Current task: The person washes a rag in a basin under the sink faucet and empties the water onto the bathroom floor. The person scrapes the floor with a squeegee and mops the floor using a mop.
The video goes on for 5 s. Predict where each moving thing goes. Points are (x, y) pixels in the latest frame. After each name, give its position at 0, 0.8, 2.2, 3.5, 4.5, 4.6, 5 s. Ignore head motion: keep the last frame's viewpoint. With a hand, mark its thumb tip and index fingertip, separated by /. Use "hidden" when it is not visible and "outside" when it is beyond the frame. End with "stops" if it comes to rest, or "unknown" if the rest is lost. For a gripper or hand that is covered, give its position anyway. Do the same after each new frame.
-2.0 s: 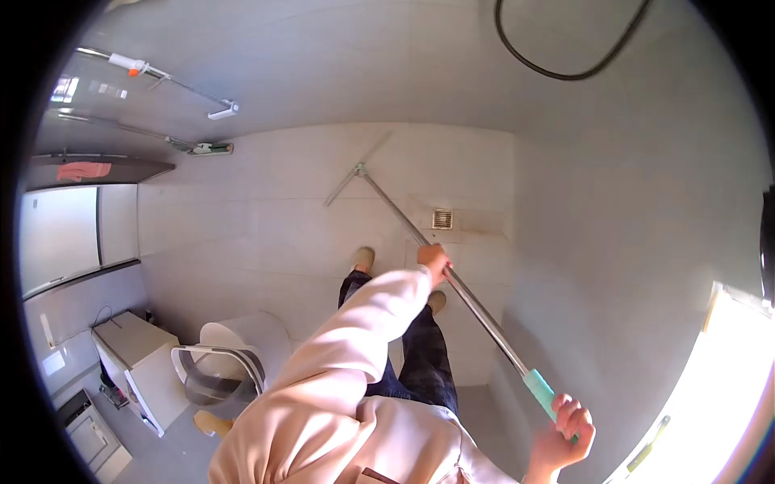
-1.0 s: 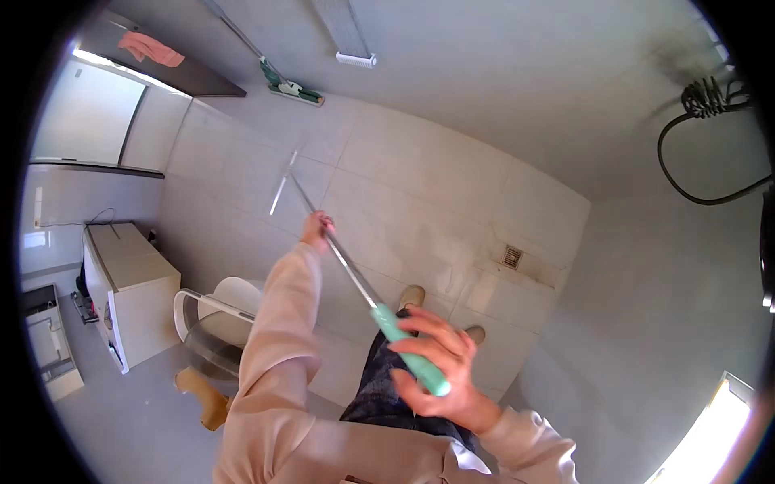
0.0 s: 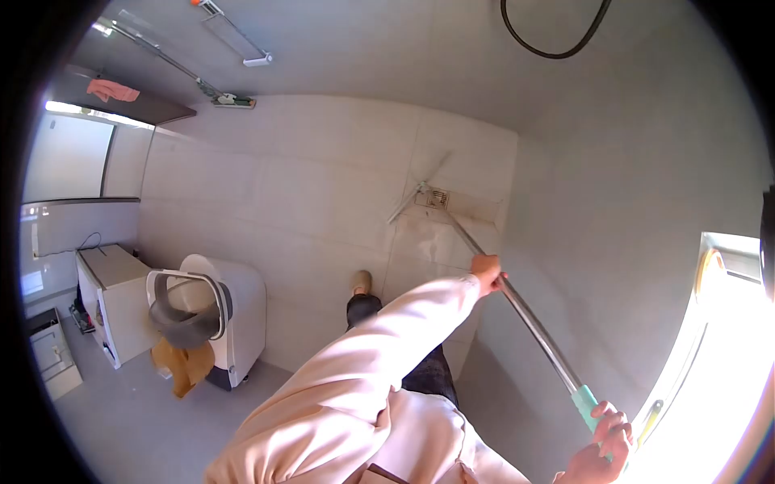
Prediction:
squeegee with mint grip: (504, 284) (368, 295) (496, 292) (430, 358) (494, 398) (478, 401) (453, 372)
left hand: (490, 258)/(492, 259) (360, 277)/(360, 279) (485, 270)/(484, 275) (431, 320)/(427, 322) (462, 345)/(462, 345) (449, 334)/(449, 334) (426, 318)/(426, 317)
right hand: (616, 440)/(607, 437) (493, 356)/(484, 367) (573, 450)/(559, 457) outside unknown

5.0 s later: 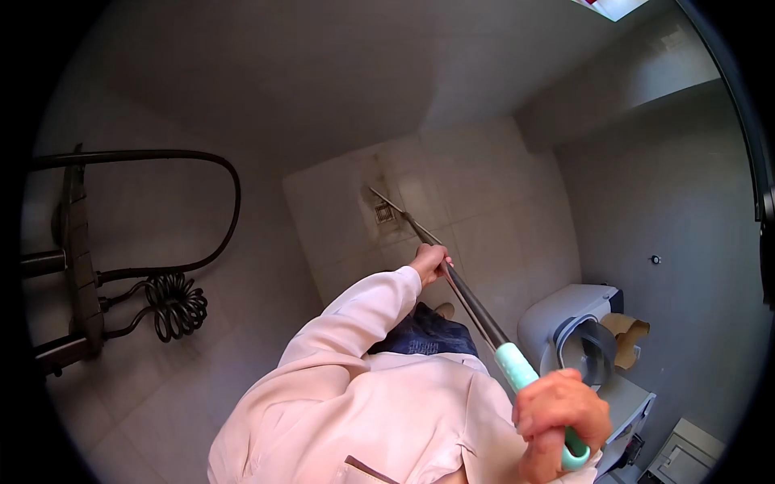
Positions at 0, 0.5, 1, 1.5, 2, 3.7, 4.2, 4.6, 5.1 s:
squeegee with mint grip: (449, 272) (431, 248) (453, 266) (339, 254) (229, 147) hidden hidden hidden (213, 241)
left hand: (444, 251)/(443, 251) (417, 230)/(418, 234) (432, 250)/(434, 255) (347, 237)/(337, 227) (238, 147)/(231, 148) unknown
right hand: (544, 423)/(538, 426) (551, 360)/(546, 356) (619, 389)/(618, 376) (295, 383)/(273, 312) (478, 244)/(485, 214) unknown

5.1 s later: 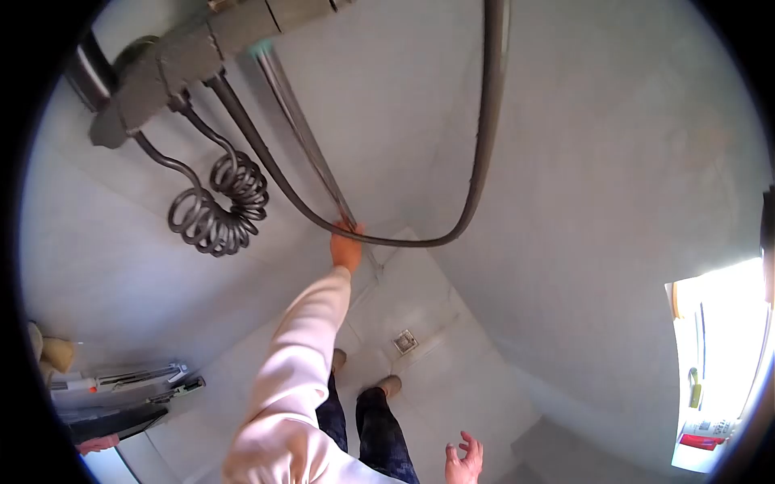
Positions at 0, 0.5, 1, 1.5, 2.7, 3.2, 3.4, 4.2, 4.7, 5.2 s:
squeegee with mint grip: (327, 181) (314, 180) (343, 198) (343, 198) (343, 198) (343, 198) (343, 198) hidden hidden hidden
green-headed mop with pale green grip: (121, 404) (121, 404) (121, 404) (121, 404) (131, 474) hidden hidden outside outside outside
left hand: (362, 226)/(350, 225) (346, 218)/(334, 221) (257, 374)/(254, 373) (97, 394)/(90, 393) unknown
right hand: (453, 448)/(466, 435) (446, 447)/(458, 433) (415, 435)/(426, 418) (292, 461)/(302, 449) outside outside outside outside outside outside

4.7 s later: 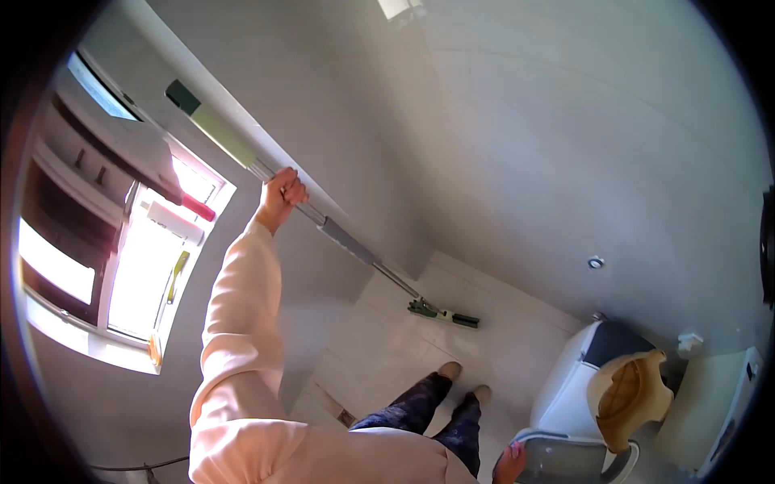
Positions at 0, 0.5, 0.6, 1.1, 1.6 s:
green-headed mop with pale green grip: (344, 238) (302, 220) (302, 213) (304, 206) (298, 214)
left hand: (294, 172)/(286, 185) (259, 159)/(259, 169) (263, 157)/(257, 164) (261, 153)/(257, 153) (278, 189)/(280, 187)
right hand: (503, 456)/(509, 446) (478, 436)/(488, 432) (476, 427)/(487, 423) (468, 405)/(478, 401) (453, 394)/(466, 389)

